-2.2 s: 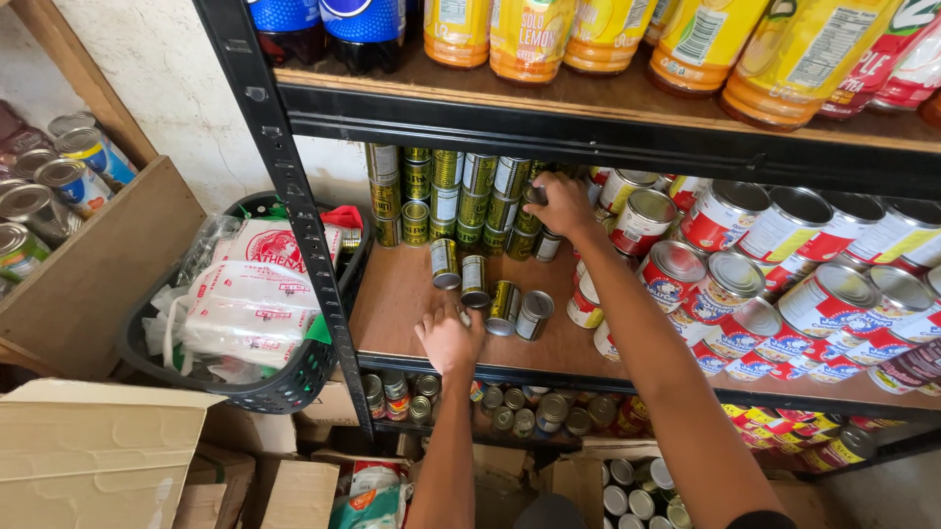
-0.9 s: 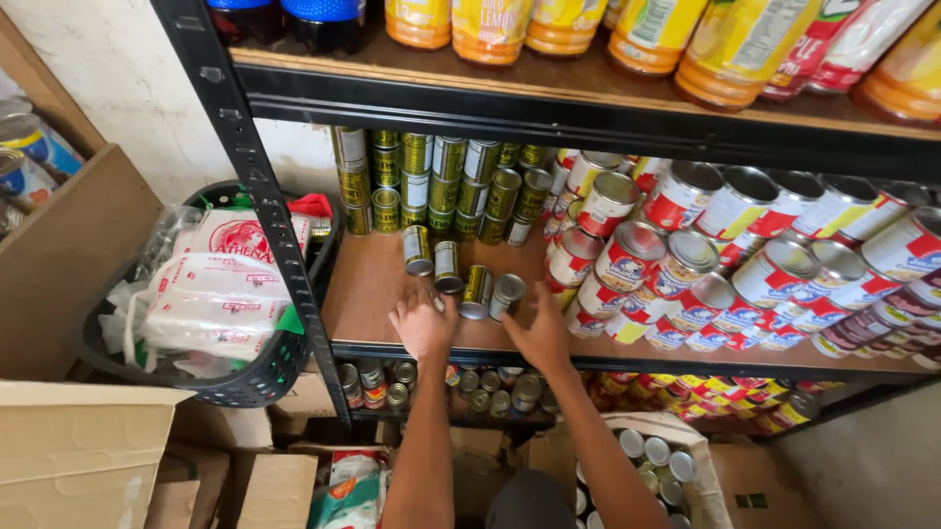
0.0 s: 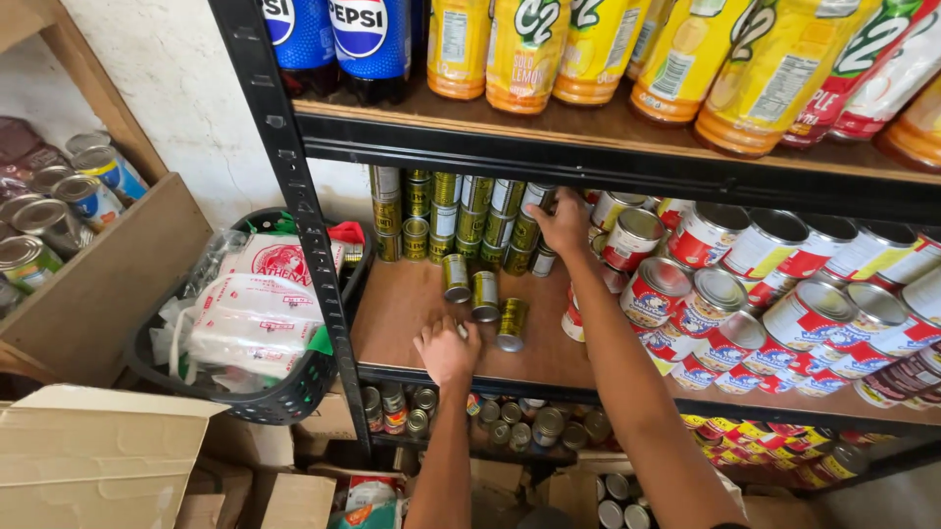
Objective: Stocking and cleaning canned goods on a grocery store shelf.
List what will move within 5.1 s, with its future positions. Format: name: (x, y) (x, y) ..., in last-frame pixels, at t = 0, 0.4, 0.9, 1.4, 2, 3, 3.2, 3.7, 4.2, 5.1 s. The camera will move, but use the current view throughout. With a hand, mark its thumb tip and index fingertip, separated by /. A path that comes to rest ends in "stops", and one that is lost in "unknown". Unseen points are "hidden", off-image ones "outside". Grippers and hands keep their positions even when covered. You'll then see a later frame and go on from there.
small gold-label can: (512, 323) (512, 323) (512, 323) (512, 323) (512, 323) (551, 327) (552, 327) (580, 252) (572, 198) (573, 210)
right hand: (527, 209)/(550, 203) (528, 208)/(550, 199) (528, 324)/(545, 304) (530, 315)/(547, 295) (554, 227)/(564, 213) (527, 360)/(544, 320) (531, 358)/(542, 321) (566, 262)/(590, 226) (566, 192)/(579, 185) (529, 298)/(539, 257)

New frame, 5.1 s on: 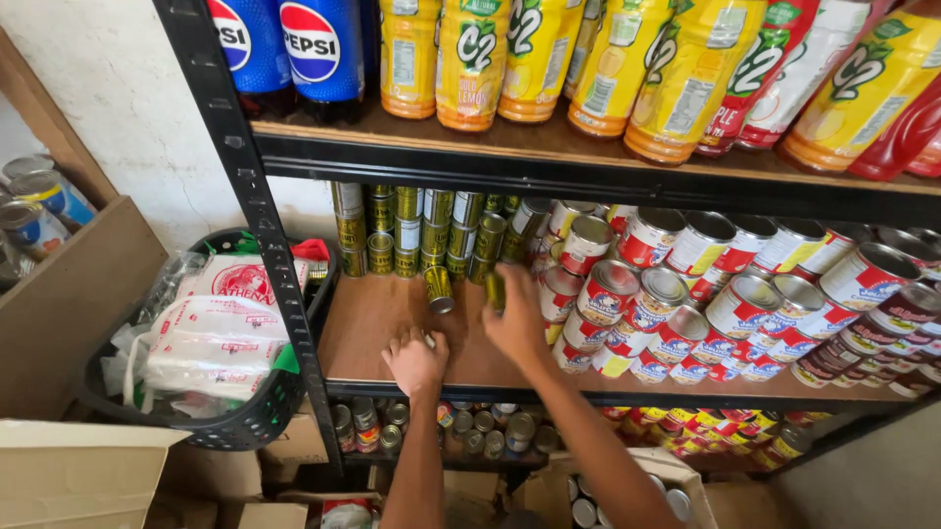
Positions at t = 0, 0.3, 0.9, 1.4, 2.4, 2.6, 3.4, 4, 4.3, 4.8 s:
white wiping cloth: (429, 341) (429, 340) (432, 372) stops
small gold-label can: hidden hidden hidden (530, 378) (535, 402) (536, 403) (533, 408) outside outside outside
left hand: (430, 337)/(420, 341) (431, 335)/(419, 340) (460, 334)/(394, 311) (473, 337)/(402, 306) (478, 350)/(415, 304) (478, 351)/(414, 303) (476, 346)/(412, 305) outside outside outside
right hand: (491, 303)/(498, 264) (529, 370)/(523, 363) (524, 413)/(494, 417) (565, 398)/(517, 398) (566, 384)/(533, 393) (566, 384)/(534, 390) (559, 381)/(534, 386) outside outside outside

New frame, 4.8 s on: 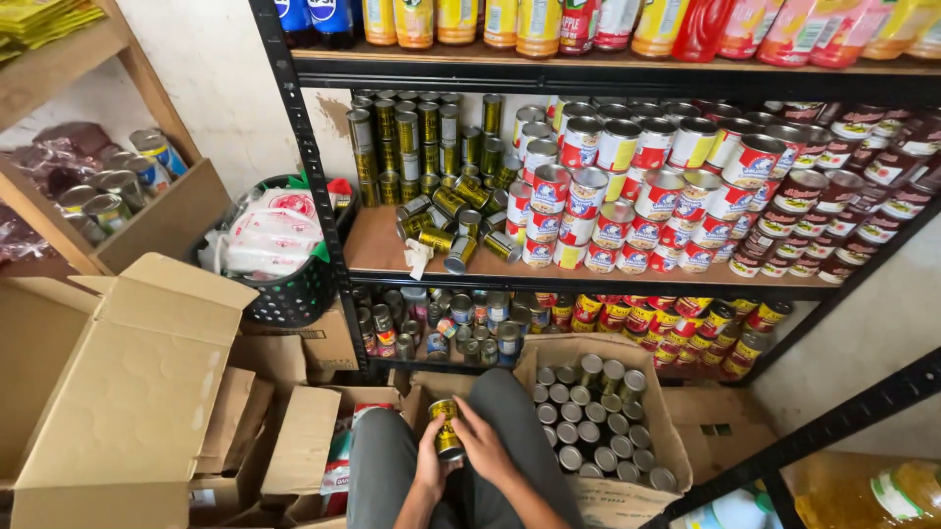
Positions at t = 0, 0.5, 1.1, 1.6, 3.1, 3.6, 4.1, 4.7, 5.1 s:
small gold-label can: (445, 428) (454, 354) (471, 193) hidden (480, 114) stops
left hand: (438, 419)/(457, 423) (416, 353)/(414, 369) (329, 188)/(324, 189) (339, 189)/(330, 191) stops
right hand: (455, 424)/(454, 402) (451, 374)/(450, 337) (461, 210)/(480, 180) (482, 129)/(489, 119) (476, 117)/(491, 113) (473, 123)/(493, 107) (484, 133)/(496, 122) (482, 132)/(501, 110) (484, 134)/(500, 115)

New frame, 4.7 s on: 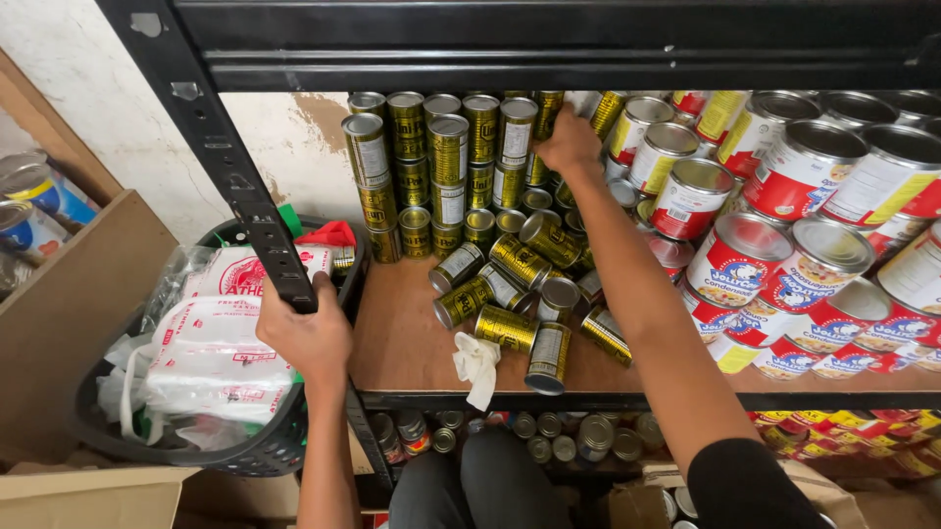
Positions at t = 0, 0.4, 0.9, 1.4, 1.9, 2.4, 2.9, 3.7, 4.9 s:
left hand: (323, 271)/(307, 284) (322, 271)/(306, 285) (322, 273)/(306, 283) (317, 273)/(304, 275) (322, 260)/(305, 259) (321, 265)/(309, 269) (323, 263)/(308, 266) (317, 264)/(300, 268) (328, 255)/(307, 275)
right hand: (545, 143)/(572, 108) (548, 146)/(571, 115) (535, 146)/(565, 116) (576, 100)/(582, 89) (609, 93)/(618, 70) (577, 120)/(582, 101) (594, 127)/(573, 110) (602, 78)/(596, 65) (549, 147)/(566, 133)

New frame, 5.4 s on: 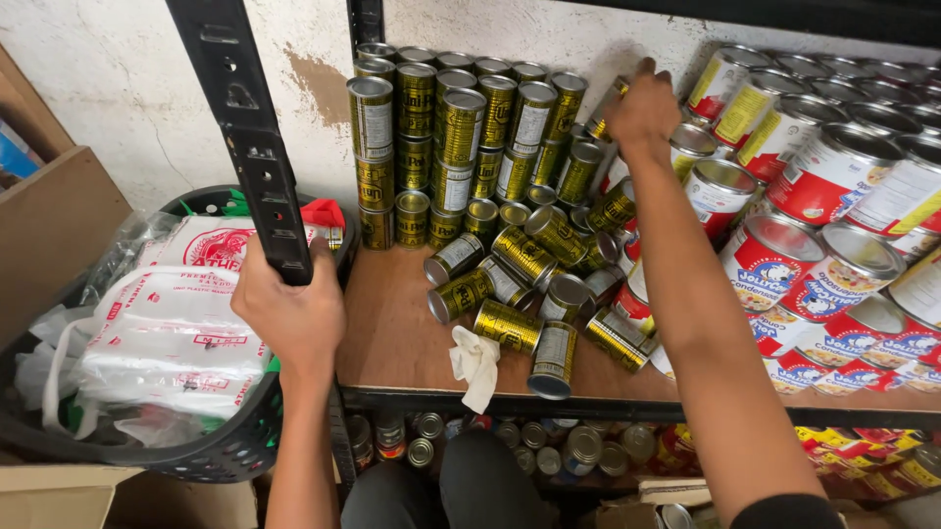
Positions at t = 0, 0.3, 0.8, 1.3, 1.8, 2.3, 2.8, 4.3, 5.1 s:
small gold-label can: (609, 109) (601, 109) (590, 105) stops
right hand: (623, 106)/(643, 76) (613, 109)/(627, 93) (597, 106)/(613, 74) (609, 91)/(613, 82) (557, 164)/(558, 165) (555, 156)/(559, 157) (554, 153)/(559, 155) (547, 160)/(558, 159) (560, 164)/(562, 155)

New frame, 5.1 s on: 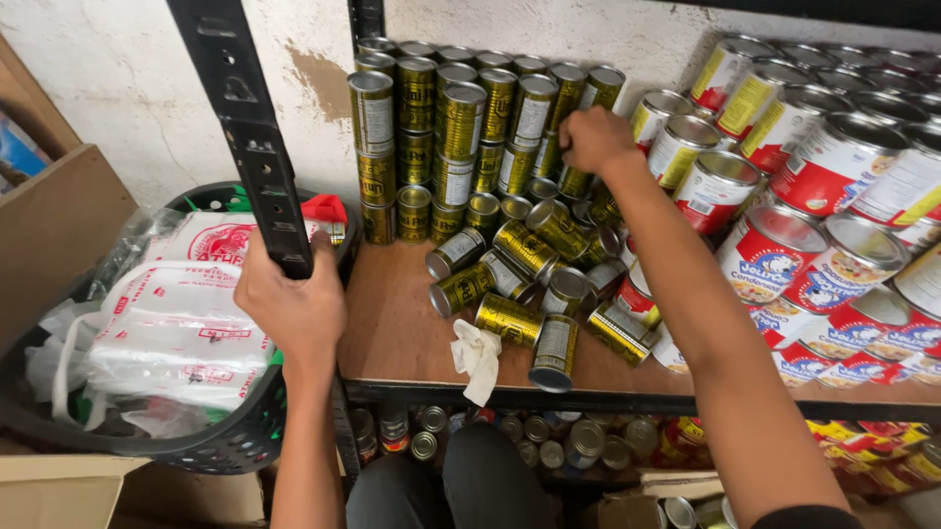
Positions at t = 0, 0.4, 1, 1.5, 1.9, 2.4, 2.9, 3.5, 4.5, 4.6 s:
small gold-label can: (600, 91) (600, 91) (600, 91) (600, 91) (615, 98) (599, 103) (598, 99) (588, 113) (588, 107) (591, 104)
right hand: (567, 157)/(569, 148) (581, 166)/(604, 148) (582, 161)/(605, 147) (576, 161)/(594, 143) (604, 111)/(648, 90) (606, 105)/(618, 81) (610, 102)/(623, 71) (582, 120)/(579, 106) (605, 115)/(590, 69) (603, 113)/(600, 67)

